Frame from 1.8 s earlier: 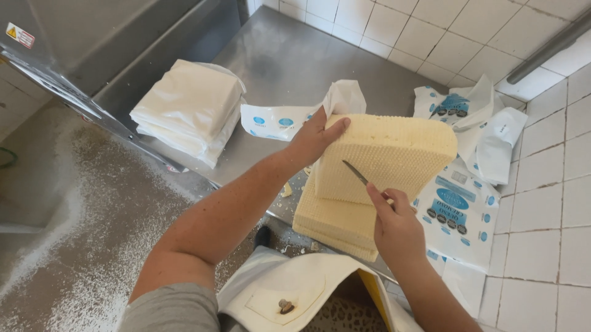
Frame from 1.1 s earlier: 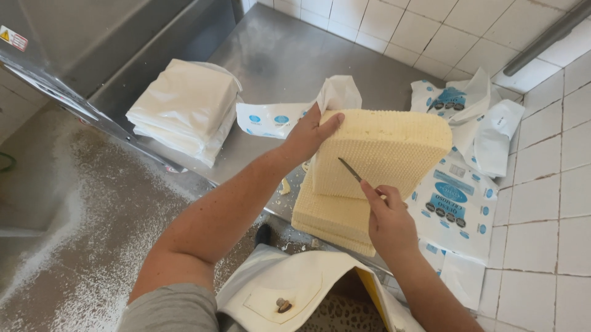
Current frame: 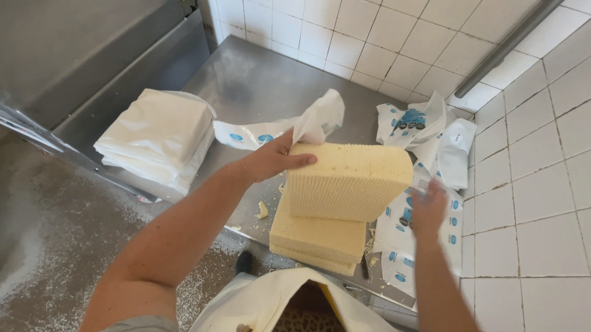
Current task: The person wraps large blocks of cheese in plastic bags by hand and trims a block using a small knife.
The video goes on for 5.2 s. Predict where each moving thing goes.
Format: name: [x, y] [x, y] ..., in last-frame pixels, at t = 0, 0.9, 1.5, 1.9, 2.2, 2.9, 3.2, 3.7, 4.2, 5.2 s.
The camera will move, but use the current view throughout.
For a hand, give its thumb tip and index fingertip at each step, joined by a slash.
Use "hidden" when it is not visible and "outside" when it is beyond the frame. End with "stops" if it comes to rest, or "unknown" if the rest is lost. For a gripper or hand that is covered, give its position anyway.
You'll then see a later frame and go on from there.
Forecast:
pale yellow cheese block: [347, 180] [351, 191] [353, 187] [352, 186] [354, 196] [197, 166] [175, 141] [154, 125] stops
white plastic bag with blue print: [286, 129] [355, 144] [362, 170] [355, 167] [357, 182] [196, 169] [174, 143] [154, 127] stops
white plastic bag with blue print: [403, 275] [403, 275] [403, 275] [403, 275] [403, 275] [403, 275] [403, 275] [403, 275] [403, 275] [436, 277]
left hand: [322, 161]/[320, 130] [307, 178]/[298, 156] [292, 220]/[292, 208] [321, 202]/[299, 164] [312, 210]/[290, 168] [135, 143]/[136, 153] [124, 111]/[125, 109] [217, 162]/[220, 141] [267, 218]/[266, 193] [292, 236]/[290, 209]
right hand: [409, 189]/[431, 182] [412, 169]/[416, 167] [383, 236]/[378, 222] [374, 202]/[403, 169] [359, 217]/[375, 188] [183, 155]/[204, 152] [166, 163]/[170, 157] [380, 207]/[378, 207] [404, 270]/[414, 263] [461, 302]/[460, 306]

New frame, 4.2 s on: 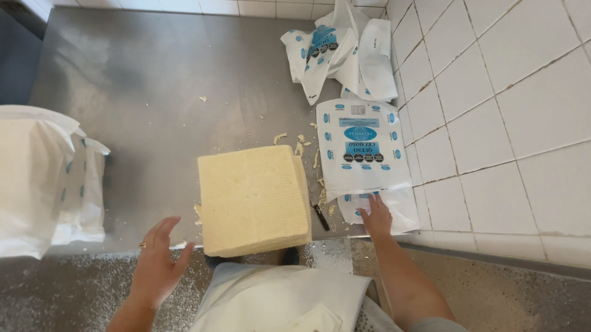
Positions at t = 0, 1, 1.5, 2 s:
white plastic bag with blue print: [379, 210] [384, 212] [399, 250] [359, 232]
left hand: [190, 247]/[177, 219] [224, 257]/[211, 227] [354, 256]/[361, 201] [302, 203]/[310, 195]
right hand: [362, 209]/[368, 198] [416, 219]/[416, 220] [379, 242]/[389, 218] [429, 177]/[444, 175]

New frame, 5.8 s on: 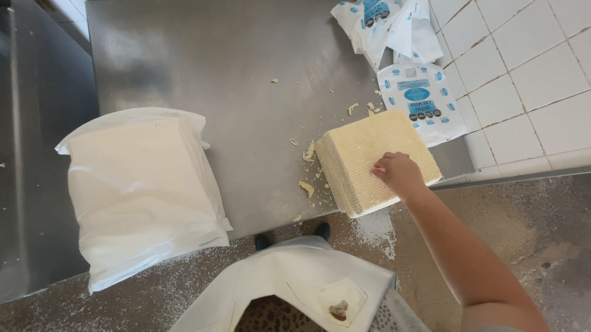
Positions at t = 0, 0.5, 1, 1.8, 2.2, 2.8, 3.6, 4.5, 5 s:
pale yellow cheese block: [380, 159] [380, 159] [380, 159] [381, 155] [404, 175] [435, 205] [412, 172] [414, 187] [394, 183]
white plastic bag with blue print: hidden hidden hidden [290, 149] [316, 176] [334, 187] [399, 131] [373, 159] [370, 155]
right hand: [373, 172]/[376, 169] [452, 188]/[456, 175] [416, 167]/[412, 155] [422, 160]/[422, 157] [457, 178]/[443, 138] [427, 152]/[422, 202] [479, 130]/[464, 116] [502, 182]/[456, 145] [505, 167]/[493, 152]

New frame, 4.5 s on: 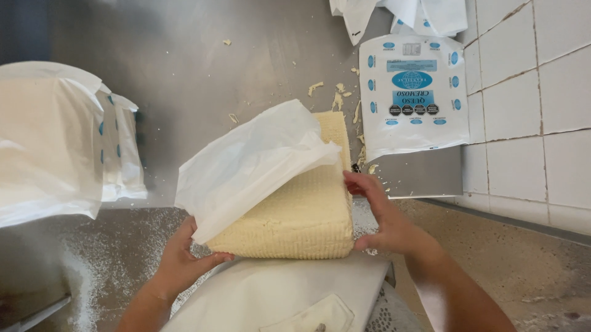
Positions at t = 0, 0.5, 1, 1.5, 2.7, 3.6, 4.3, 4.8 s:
small black-handled knife: [356, 168] [356, 168] [356, 168] [357, 166] [352, 202] [355, 226] [376, 176] [376, 176]
pale yellow cheese block: [288, 212] [284, 200] [283, 196] [281, 196] [276, 202] [275, 200] [272, 198] [265, 200]
white plastic bag with blue print: [254, 166] [246, 162] [246, 161] [244, 160] [241, 163] [240, 163] [230, 161] [253, 144]
left hand: [231, 257]/[219, 220] [229, 245]/[215, 212] [227, 237]/[213, 205] [230, 235]/[213, 211] [233, 222]/[212, 211] [233, 218]/[215, 203] [231, 215]/[211, 189] [228, 206]/[208, 195]
right hand: [358, 246]/[346, 174] [380, 225]/[378, 199] [362, 257]/[366, 204] [358, 175]/[363, 168] [378, 201]/[360, 202] [374, 224]/[360, 222] [325, 131]/[337, 69] [340, 92]/[345, 87]

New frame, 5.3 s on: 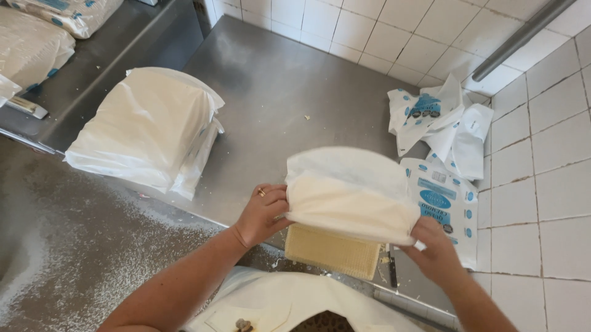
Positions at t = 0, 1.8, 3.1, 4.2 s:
pale yellow cheese block: [351, 207] [231, 181] [140, 115] [140, 115]
white plastic bag with blue print: [351, 194] [230, 178] [147, 119] [147, 119]
white plastic bag with blue print: [441, 207] [441, 207] [441, 207] [468, 186]
left hand: [297, 219]/[285, 213] [180, 205]/[185, 186] [226, 169]/[234, 150] [350, 236]/[353, 213]
right hand: [400, 247]/[398, 231] [224, 201]/[241, 188] [307, 318]/[306, 316] [487, 205]/[505, 181]

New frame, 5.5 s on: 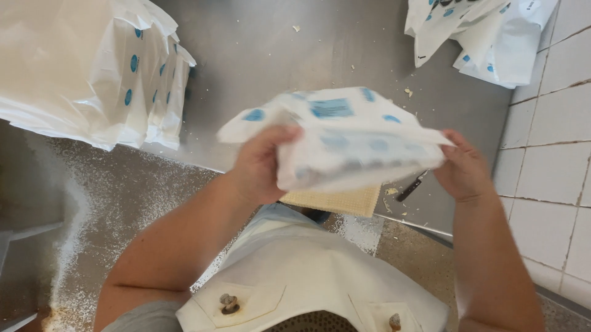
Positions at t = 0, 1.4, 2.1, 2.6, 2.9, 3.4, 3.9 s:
pale yellow cheese block: [334, 199] [302, 176] [319, 180] [333, 194] [333, 194] [319, 200] [331, 148]
white plastic bag with blue print: [342, 138] [198, 134] [254, 117] [250, 130] [297, 119] [328, 134] [330, 133]
left hand: [286, 130]/[312, 131] [258, 162]/[243, 139] [267, 236]/[301, 174] [259, 267]/[287, 216] [259, 201]/[248, 180] [261, 202]/[264, 176] [267, 171]/[268, 164]
right hand: [443, 145]/[439, 135] [354, 228]/[354, 188] [328, 161]/[343, 113] [311, 166]/[300, 144] [370, 193]/[389, 171] [374, 230]/[391, 194] [381, 188]/[380, 187]

